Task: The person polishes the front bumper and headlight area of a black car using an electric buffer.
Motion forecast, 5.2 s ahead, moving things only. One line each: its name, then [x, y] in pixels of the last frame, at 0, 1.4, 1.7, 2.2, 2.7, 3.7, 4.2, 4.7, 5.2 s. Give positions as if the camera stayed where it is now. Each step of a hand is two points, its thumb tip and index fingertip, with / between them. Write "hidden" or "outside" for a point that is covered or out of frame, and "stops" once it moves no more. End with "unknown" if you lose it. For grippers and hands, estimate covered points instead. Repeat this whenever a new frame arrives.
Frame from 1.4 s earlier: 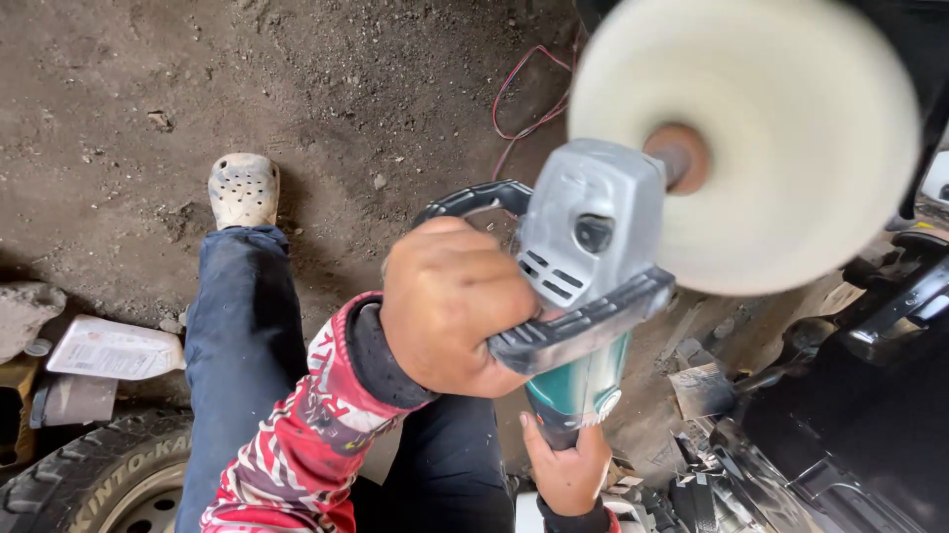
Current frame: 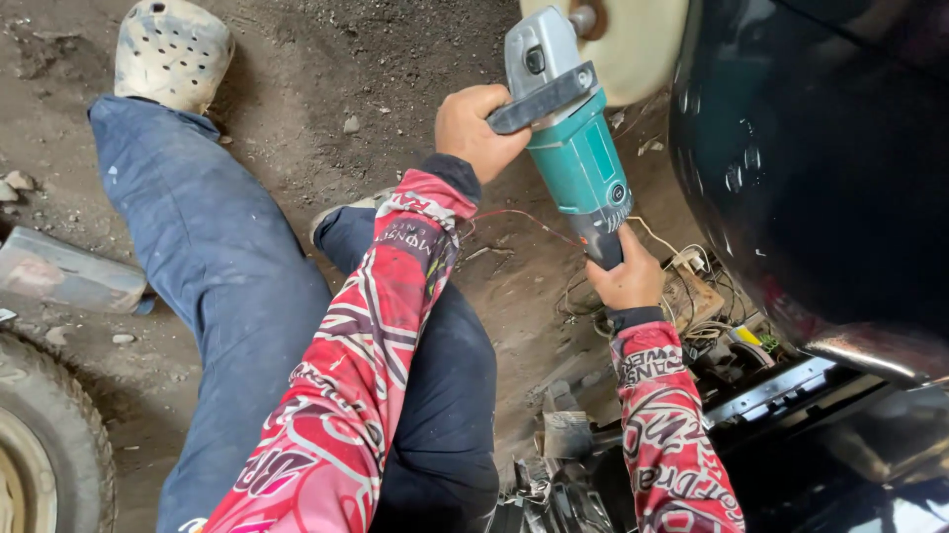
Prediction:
teal electric buffer with round pad: [566, 98] [591, 138] [603, 199] [607, 185] [618, 161] [667, 277] [628, 198] [606, 224] [620, 281]
left hand: [526, 122]/[508, 120] [577, 211]/[530, 210] [597, 293]/[543, 289] [610, 280]/[548, 285] [612, 246]/[547, 245] [716, 443]/[627, 431] [638, 304]/[578, 296] [596, 314]/[547, 310] [614, 398]/[576, 397]
right hand: [587, 259]/[614, 217] [606, 295]/[639, 276] [609, 342]/[639, 319] [618, 342]/[651, 316] [615, 386]/[642, 334] [624, 476]/[655, 439] [634, 376]/[659, 351] [640, 361]/[662, 339] [657, 395]/[682, 370]

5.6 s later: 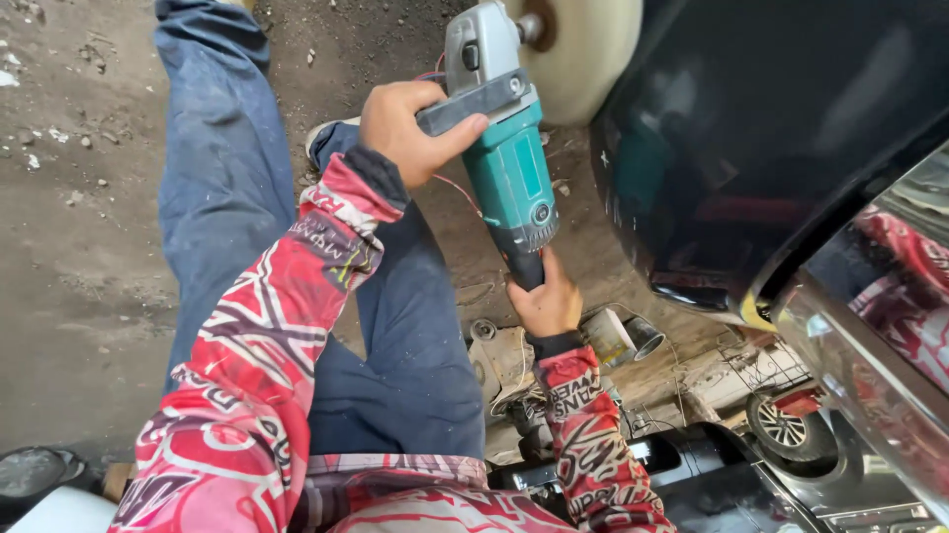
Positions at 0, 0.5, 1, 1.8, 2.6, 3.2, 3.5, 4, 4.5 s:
teal electric buffer with round pad: [504, 92] [531, 211] [566, 102] [561, 78] [660, 80] [609, 95] [616, 43] [541, 123] [525, 273]
left hand: [481, 122]/[450, 118] [482, 298]/[433, 284] [527, 160]/[477, 128] [525, 75]/[513, 20] [663, 207]/[542, 160] [635, 210]/[523, 168] [631, 131]/[522, 95] [502, 190]/[451, 169] [495, 364]/[460, 354]
right hand: [510, 278]/[541, 245] [507, 359]/[539, 346] [512, 292]/[548, 272] [503, 252]/[542, 220] [499, 324]/[542, 305] [455, 334]/[497, 320] [456, 303]/[501, 288] [479, 306]/[519, 284] [516, 361]/[538, 347]

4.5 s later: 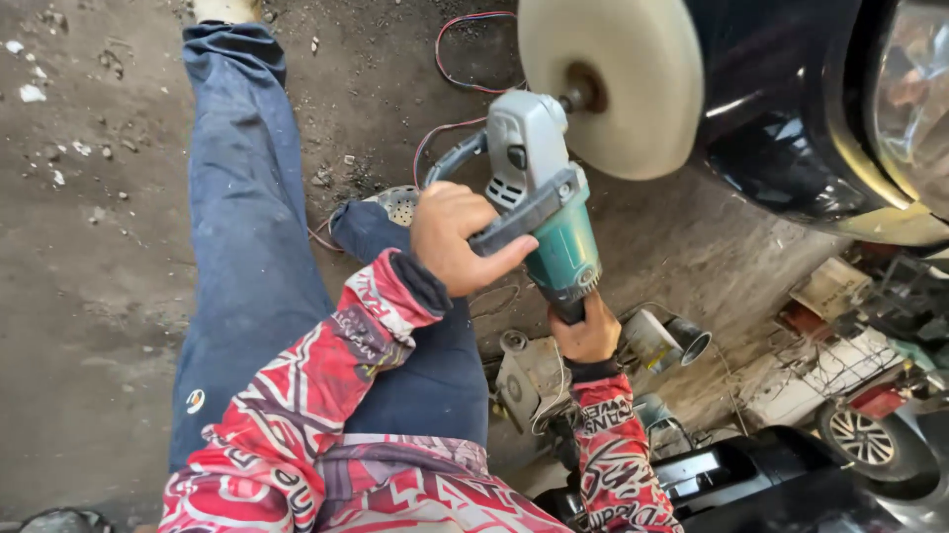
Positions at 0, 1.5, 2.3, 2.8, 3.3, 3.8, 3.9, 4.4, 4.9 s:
teal electric buffer with round pad: [552, 170] [540, 121] [536, 115] [558, 136] [551, 120] [522, 62] [520, 53] [532, 103] [515, 17]
left hand: [530, 246]/[487, 241] [519, 158]/[490, 162] [502, 131]/[470, 136] [523, 188]/[493, 193] [523, 156]/[509, 160] [485, 75]/[464, 71] [483, 60]/[460, 55] [487, 138]/[457, 140] [475, 28]/[443, 30]
right hand: [553, 304]/[577, 283] [576, 224]/[593, 196] [566, 226]/[586, 208] [614, 243]/[629, 213] [605, 229]/[618, 195] [562, 191]/[580, 154] [558, 179]/[578, 145] [567, 247]/[588, 228] [524, 197]/[556, 172]

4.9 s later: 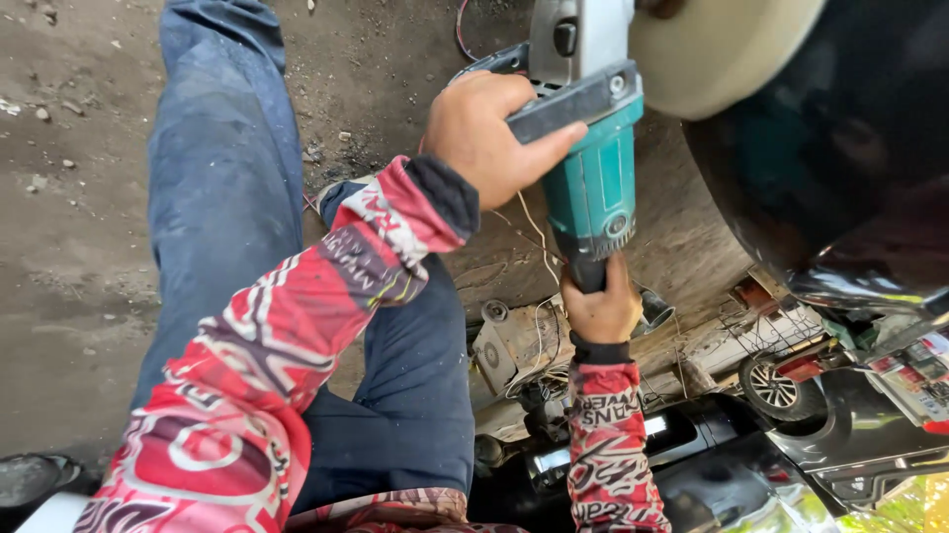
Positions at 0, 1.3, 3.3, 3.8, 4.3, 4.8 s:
teal electric buffer with round pad: [605, 89] outside outside [594, 55] [613, 5] [621, 13]
right hand: [569, 262]/[607, 241] [585, 138]/[629, 111] [584, 126]/[630, 93] [540, 232]/[573, 224] [557, 197]/[601, 165] [564, 143]/[618, 117]

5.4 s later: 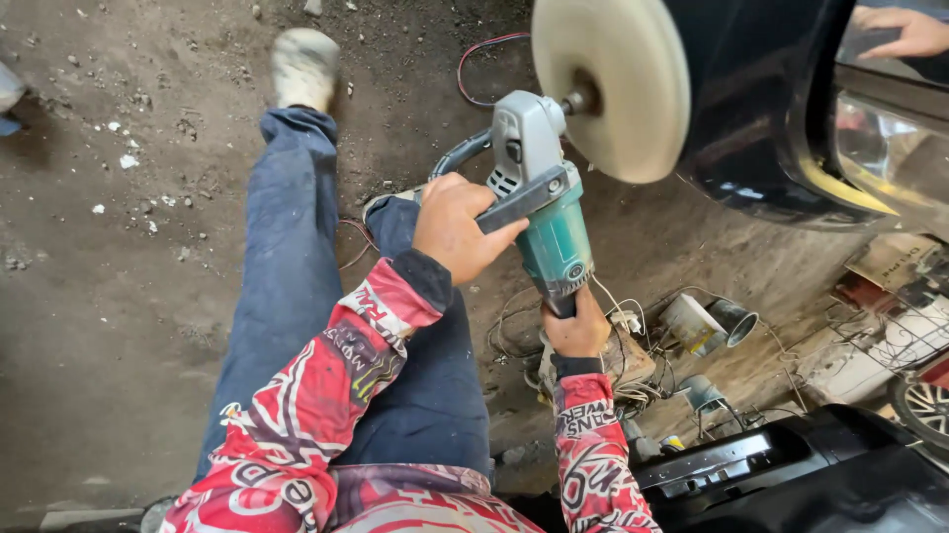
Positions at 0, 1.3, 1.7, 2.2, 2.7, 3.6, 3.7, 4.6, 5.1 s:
teal electric buffer with round pad: [549, 163] [537, 196] [550, 241] [577, 243] [617, 273] [656, 292] [680, 298] [496, 161] [601, 230]
left hand: [520, 225]/[494, 216] [580, 301]/[546, 300] [617, 378]/[599, 360] [648, 403]/[642, 377] [675, 432]/[672, 391] [696, 449]/[697, 402] [728, 461]/[731, 408] [462, 333]/[497, 322] [532, 333]/[560, 315]
right hand: [545, 293]/[577, 268] [545, 285]/[575, 273] [530, 312]/[551, 303] [518, 307]/[545, 301] [491, 318]/[504, 315] [549, 343]/[562, 344] [561, 343]/[570, 345] [397, 138]/[418, 143] [498, 261]/[524, 222]

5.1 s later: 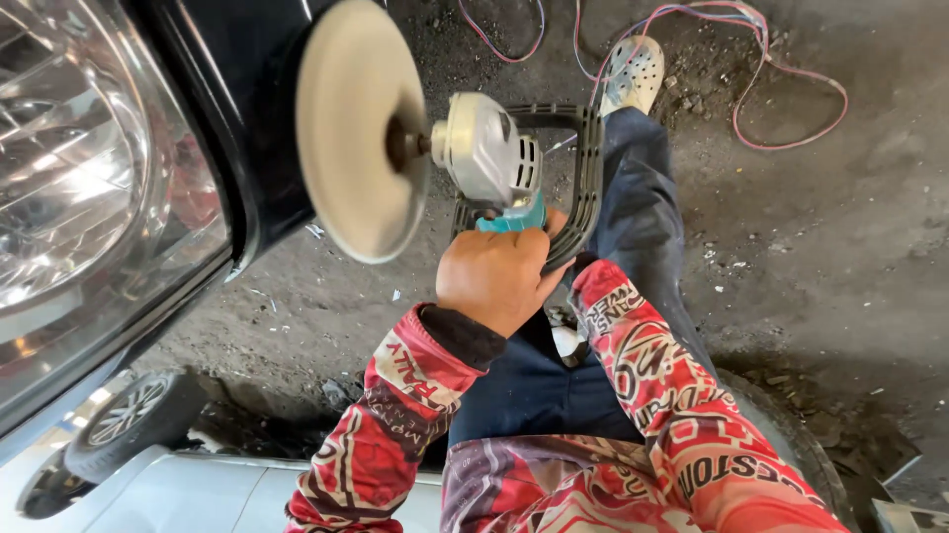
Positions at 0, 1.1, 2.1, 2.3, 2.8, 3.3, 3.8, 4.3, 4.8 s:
teal electric buffer with round pad: [467, 151] [464, 136] [454, 190] [455, 158] [462, 70] [474, 43] [478, 29] outside [449, 35]
left hand: [568, 270]/[535, 250] [566, 147]/[541, 144] [559, 229]/[539, 214] [546, 186]/[528, 171] [546, 68]/[537, 36] [569, 50]/[563, 7] [577, 34]/outside outside [544, 14]/outside
right hand: [548, 235]/[516, 193] [484, 263]/[476, 240] [471, 263]/[465, 251] [462, 271]/[463, 248] [485, 199]/[483, 188] [502, 189]/[507, 168] [517, 172]/[523, 150] [524, 98]/[531, 71] [498, 181]/[495, 177]

